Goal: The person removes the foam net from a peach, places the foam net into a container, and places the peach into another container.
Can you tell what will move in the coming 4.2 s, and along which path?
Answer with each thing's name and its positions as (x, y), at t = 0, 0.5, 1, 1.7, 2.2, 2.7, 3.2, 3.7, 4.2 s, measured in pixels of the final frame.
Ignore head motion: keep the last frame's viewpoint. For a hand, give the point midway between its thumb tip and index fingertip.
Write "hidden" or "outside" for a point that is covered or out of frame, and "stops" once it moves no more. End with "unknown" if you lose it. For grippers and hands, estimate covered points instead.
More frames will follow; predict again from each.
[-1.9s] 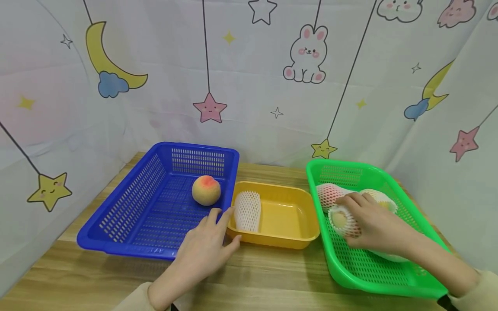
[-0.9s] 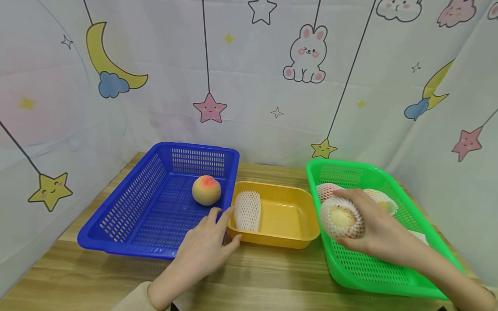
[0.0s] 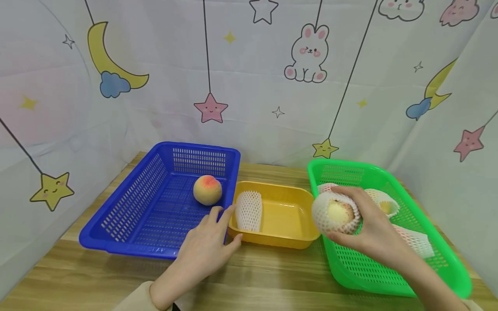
red-blushed peach: (336, 214) (332, 214) (324, 211) (313, 212) (310, 210) (308, 209) (302, 210) (296, 212) (287, 216)
white foam net: (335, 214) (331, 214) (321, 212) (310, 213) (308, 211) (305, 210) (299, 213) (296, 215) (292, 217)
left hand: (234, 219) (235, 217) (234, 215) (249, 226) (269, 229) (268, 217) (272, 222) stops
right hand: (321, 210) (318, 207) (313, 203) (311, 200) (316, 196) (312, 201) (308, 199) (305, 200) (301, 207)

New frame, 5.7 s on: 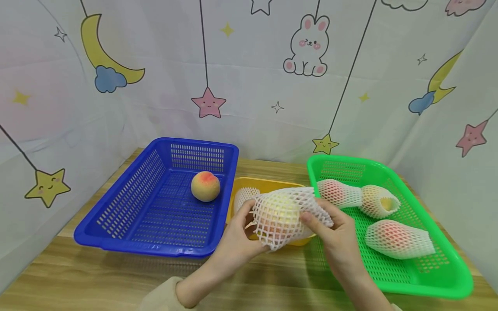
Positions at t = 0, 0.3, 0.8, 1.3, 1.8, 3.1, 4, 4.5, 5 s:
red-blushed peach: (278, 217) (277, 217) (274, 215) (267, 209) (254, 202) (201, 204) (198, 217) (199, 214) (203, 210)
white foam net: (289, 216) (291, 215) (301, 210) (303, 204) (305, 199) (276, 196) (272, 205) (275, 205) (277, 209)
left hand: (267, 220) (266, 222) (266, 214) (262, 208) (249, 201) (196, 202) (195, 218) (198, 209) (199, 206)
right hand: (297, 206) (302, 206) (317, 198) (322, 198) (325, 196) (281, 214) (273, 221) (275, 215) (282, 209)

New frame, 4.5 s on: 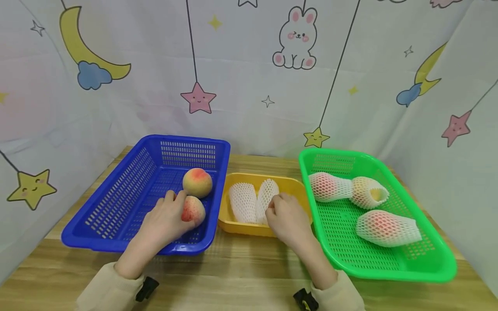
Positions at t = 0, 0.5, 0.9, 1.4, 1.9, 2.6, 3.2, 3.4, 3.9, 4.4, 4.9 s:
left hand: (190, 206) (191, 203) (189, 199) (189, 193) (197, 193) (218, 204) (222, 211) (222, 216) stops
right hand: (267, 210) (273, 203) (293, 197) (305, 202) (308, 204) (320, 211) (327, 219) (332, 223) (349, 233) (359, 234) (366, 225)

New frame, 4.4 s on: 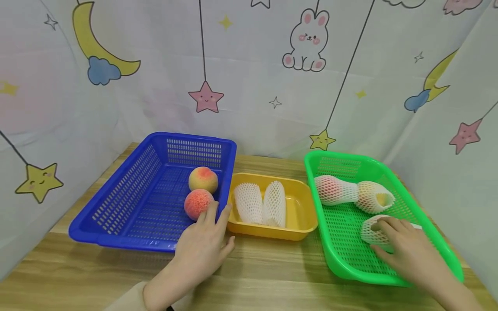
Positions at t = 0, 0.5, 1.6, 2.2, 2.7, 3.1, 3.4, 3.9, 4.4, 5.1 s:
pale yellow peach: (384, 232) (384, 232) (389, 234) (382, 228) (376, 224) (371, 218) (368, 214) (364, 212) (357, 209) (340, 203)
white foam net: (387, 232) (387, 232) (388, 234) (380, 229) (372, 225) (368, 218) (366, 215) (363, 214) (357, 211) (346, 207)
right hand: (365, 239) (371, 229) (373, 232) (368, 225) (361, 222) (356, 215) (355, 209) (352, 204) (347, 197) (335, 190)

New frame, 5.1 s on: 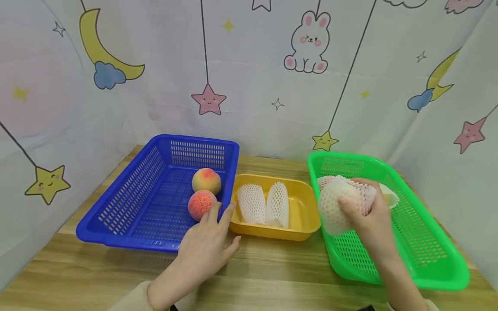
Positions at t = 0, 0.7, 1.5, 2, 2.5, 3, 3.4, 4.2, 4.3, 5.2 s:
pale yellow peach: (342, 202) (329, 198) (317, 200) (315, 200) (308, 202) (305, 204) (295, 208) (286, 209) (284, 208) (281, 207)
white foam net: (345, 204) (335, 199) (322, 200) (318, 201) (309, 203) (306, 206) (301, 208) stops
left hand: (233, 219) (241, 212) (267, 220) (279, 220) (273, 206) (280, 212) (281, 214) (275, 213) (274, 212) (272, 208)
right hand: (337, 190) (332, 185) (328, 188) (325, 186) (316, 188) (315, 188) (311, 190) (313, 191) (314, 192) (318, 193)

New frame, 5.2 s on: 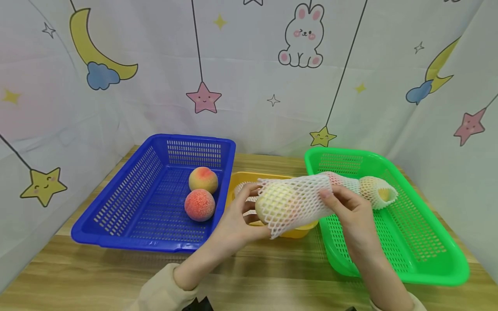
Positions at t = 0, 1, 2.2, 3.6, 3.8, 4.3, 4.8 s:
pale yellow peach: (276, 205) (272, 201) (263, 193) (190, 190) (179, 193) (165, 201) (167, 213)
white foam net: (296, 203) (303, 198) (306, 193) (302, 178) (298, 178) (292, 186) (294, 192)
left hand: (267, 205) (265, 201) (258, 192) (186, 187) (177, 191) (165, 200) (169, 211)
right hand: (314, 190) (322, 188) (327, 187) (318, 194) (306, 200) (293, 205) (296, 207)

